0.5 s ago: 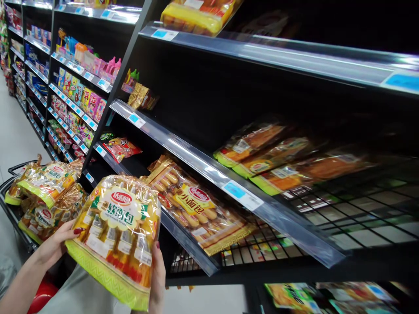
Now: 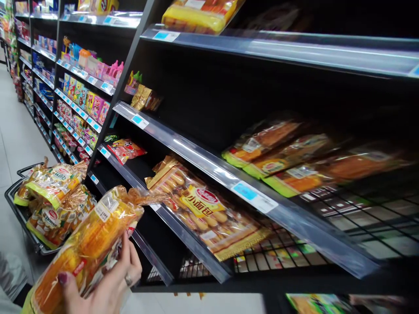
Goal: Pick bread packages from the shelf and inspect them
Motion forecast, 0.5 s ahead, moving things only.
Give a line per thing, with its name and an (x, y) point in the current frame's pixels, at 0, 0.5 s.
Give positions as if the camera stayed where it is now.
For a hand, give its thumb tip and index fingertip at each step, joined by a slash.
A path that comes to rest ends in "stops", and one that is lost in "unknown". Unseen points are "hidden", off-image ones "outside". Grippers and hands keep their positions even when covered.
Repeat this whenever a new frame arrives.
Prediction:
yellow-green bag of soft bread: (85, 251) (112, 240)
right hand: (70, 265)/(129, 233) (142, 250)/(135, 219)

